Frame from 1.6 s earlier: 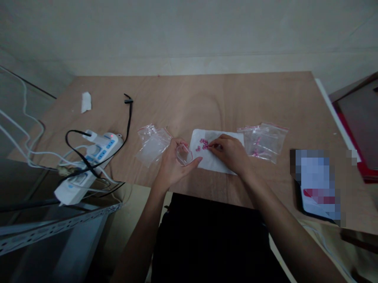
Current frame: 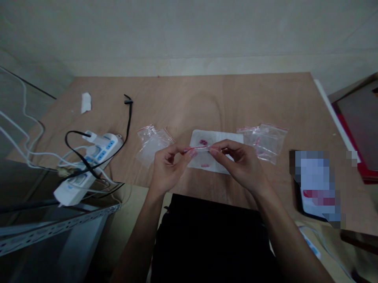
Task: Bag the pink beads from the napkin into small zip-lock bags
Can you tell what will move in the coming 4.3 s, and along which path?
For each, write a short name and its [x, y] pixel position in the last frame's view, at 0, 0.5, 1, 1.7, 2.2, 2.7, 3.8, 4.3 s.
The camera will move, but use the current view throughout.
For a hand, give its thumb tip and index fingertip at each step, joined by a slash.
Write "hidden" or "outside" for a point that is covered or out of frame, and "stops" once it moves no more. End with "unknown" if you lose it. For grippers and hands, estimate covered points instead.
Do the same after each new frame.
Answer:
small clear zip-lock bag: [202, 158] [202, 162] [243, 152] [265, 142] stops
small clear zip-lock bag: [152, 147] [152, 147] [152, 147] [165, 139] [188, 157] [194, 159] [181, 158] [182, 157]
pinch of pink beads: [205, 166] [223, 166] [242, 166] [264, 154] stops
left hand: [197, 151]/[194, 153] [204, 155]/[203, 156] [184, 148]/[183, 144] [176, 144]/[166, 128] [209, 170]/[195, 137] [207, 164]/[203, 147] [199, 163]/[188, 149] [199, 162]/[189, 149]
right hand: [208, 151]/[207, 151] [205, 155]/[204, 158] [255, 136]/[253, 142] [269, 126]/[274, 114] [197, 148]/[195, 144] [198, 162]/[197, 155] [209, 144]/[205, 146] [211, 140]/[207, 144]

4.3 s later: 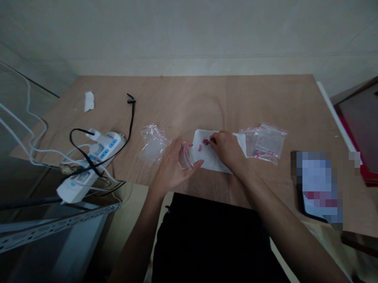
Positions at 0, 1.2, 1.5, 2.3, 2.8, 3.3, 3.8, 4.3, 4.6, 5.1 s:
small clear zip-lock bag: [186, 156] [201, 157] [205, 161] [219, 158] [217, 159] [219, 159] [218, 163] [269, 149] [273, 142] [269, 143]
pinch of pink beads: [210, 141] [198, 155] hidden hidden [219, 162] [223, 163] [245, 167] [269, 171] [270, 159] [271, 157]
left hand: [202, 161]/[192, 148] [214, 157]/[198, 149] [222, 170]/[206, 146] [211, 149]/[208, 151] [216, 150]/[214, 151] [216, 152]/[214, 153] [218, 157]/[219, 158] [176, 148]/[177, 145] [170, 149]/[155, 135] [179, 151]/[166, 132]
right hand: [214, 140]/[209, 144] [198, 169]/[195, 169] [218, 157]/[215, 158] [226, 151]/[227, 151] [221, 153]/[222, 151] [224, 153]/[225, 154] [222, 156]/[223, 160] [275, 132]/[282, 120] [287, 128]/[289, 120] [273, 133]/[271, 122]

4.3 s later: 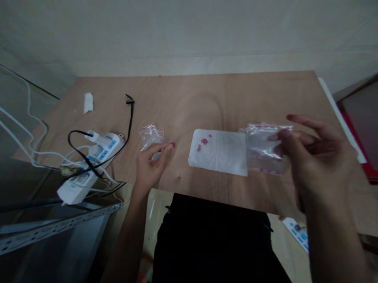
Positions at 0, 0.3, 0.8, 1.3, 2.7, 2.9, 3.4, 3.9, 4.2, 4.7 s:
small clear zip-lock bag: [268, 149] [273, 140] [269, 142] stops
small clear zip-lock bag: [153, 141] [156, 142] [162, 147] [192, 164] [184, 164] [183, 164] [183, 163] [203, 177] [210, 181] [216, 197]
pinch of pink beads: [268, 171] [270, 158] stops
pinch of pink beads: [204, 141] [204, 141] [204, 141] [204, 141] [204, 141] [205, 140] [205, 140] [201, 177] [205, 188] [215, 212]
left hand: [174, 148]/[175, 145] [169, 149]/[154, 135] [178, 151]/[164, 132] [209, 174]/[201, 142] [196, 166]/[191, 154] [195, 166]/[190, 154] [196, 165]/[190, 154] [212, 182]/[206, 169] [218, 188]/[215, 175] [217, 192]/[216, 181]
right hand: [274, 131]/[281, 118] [287, 126]/[290, 118] [273, 131]/[270, 120] [197, 162]/[190, 160] [207, 141]/[203, 142] [207, 141]/[205, 142] [209, 140]/[206, 143] [206, 182]/[198, 182] [213, 191]/[206, 195] [234, 194]/[220, 188]

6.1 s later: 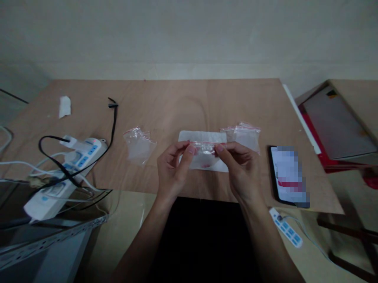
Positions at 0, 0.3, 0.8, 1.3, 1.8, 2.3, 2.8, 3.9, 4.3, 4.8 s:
small clear zip-lock bag: [204, 155] [205, 159] [210, 174] [212, 183] [248, 141] stops
small clear zip-lock bag: [140, 148] [140, 148] [140, 148] [140, 148] [143, 146] [153, 146] [193, 158] [175, 173] [177, 162] [198, 161]
pinch of pink beads: [206, 166] [210, 174] [214, 195] [218, 205] hidden hidden hidden hidden hidden hidden
pinch of pink beads: [188, 143] [188, 143] [188, 143] [188, 143] [188, 143] [188, 143] hidden [185, 143] [188, 143] [193, 159]
left hand: [196, 146]/[196, 147] [201, 149]/[199, 151] [210, 165]/[210, 166] [215, 172]/[214, 172] [159, 148]/[141, 136] [166, 149]/[153, 137] [207, 168]/[196, 143] [191, 175]/[174, 164] [189, 164]/[175, 155] [212, 166]/[199, 152]
right hand: [215, 147]/[215, 151] [210, 150]/[209, 150] [216, 164]/[210, 172] [216, 173]/[211, 177] [259, 124]/[260, 118] [241, 136]/[240, 126] [199, 155]/[202, 152] [189, 144]/[183, 144] [191, 142]/[188, 144] [199, 160]/[193, 165]

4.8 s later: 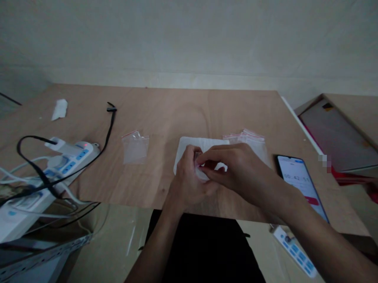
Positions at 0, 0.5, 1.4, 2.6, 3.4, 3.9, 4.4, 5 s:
small clear zip-lock bag: [200, 168] [207, 169] [216, 169] [215, 179] [215, 182] [224, 183] [256, 148] [262, 155]
small clear zip-lock bag: [135, 149] [135, 149] [135, 149] [135, 149] [135, 149] [135, 149] [134, 141] [174, 153]
pinch of pink beads: [197, 165] [204, 169] [218, 176] [216, 189] hidden hidden [260, 165] [263, 167]
left hand: [217, 175]/[202, 158] [232, 176]/[204, 158] [203, 159]/[199, 161] [209, 166]/[209, 170] [211, 174]/[209, 177] [189, 169]/[194, 178] [149, 137]/[137, 141] [185, 157]/[173, 134]
right hand: [203, 167]/[196, 172] [209, 177]/[204, 179] [230, 158]/[240, 148] [220, 170]/[221, 170] [221, 174]/[218, 176] [236, 168]/[225, 174] [260, 130]/[265, 127] [213, 139]/[207, 135]

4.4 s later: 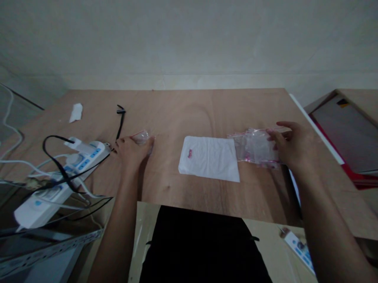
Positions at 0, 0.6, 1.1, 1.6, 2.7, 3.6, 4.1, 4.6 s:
small clear zip-lock bag: [141, 141] [178, 151] [195, 165] [192, 184] [175, 174] [198, 173] [203, 173] [206, 170]
pinch of pink beads: [190, 153] [190, 153] [190, 153] [190, 153] [190, 152] [193, 170] [202, 173] [211, 177]
left hand: [155, 137]/[143, 140] [189, 154]/[176, 132] [203, 173]/[201, 145] [193, 188]/[198, 168] [186, 173]/[179, 166] [215, 174]/[199, 160] [201, 169]/[198, 161] [194, 160]/[194, 164]
right hand: [265, 128]/[270, 125] [215, 136]/[209, 133] [203, 165]/[194, 166] [188, 188]/[189, 190] [193, 148]/[190, 154] [199, 171]/[192, 180] [213, 167]/[209, 168] [216, 160]/[221, 147]

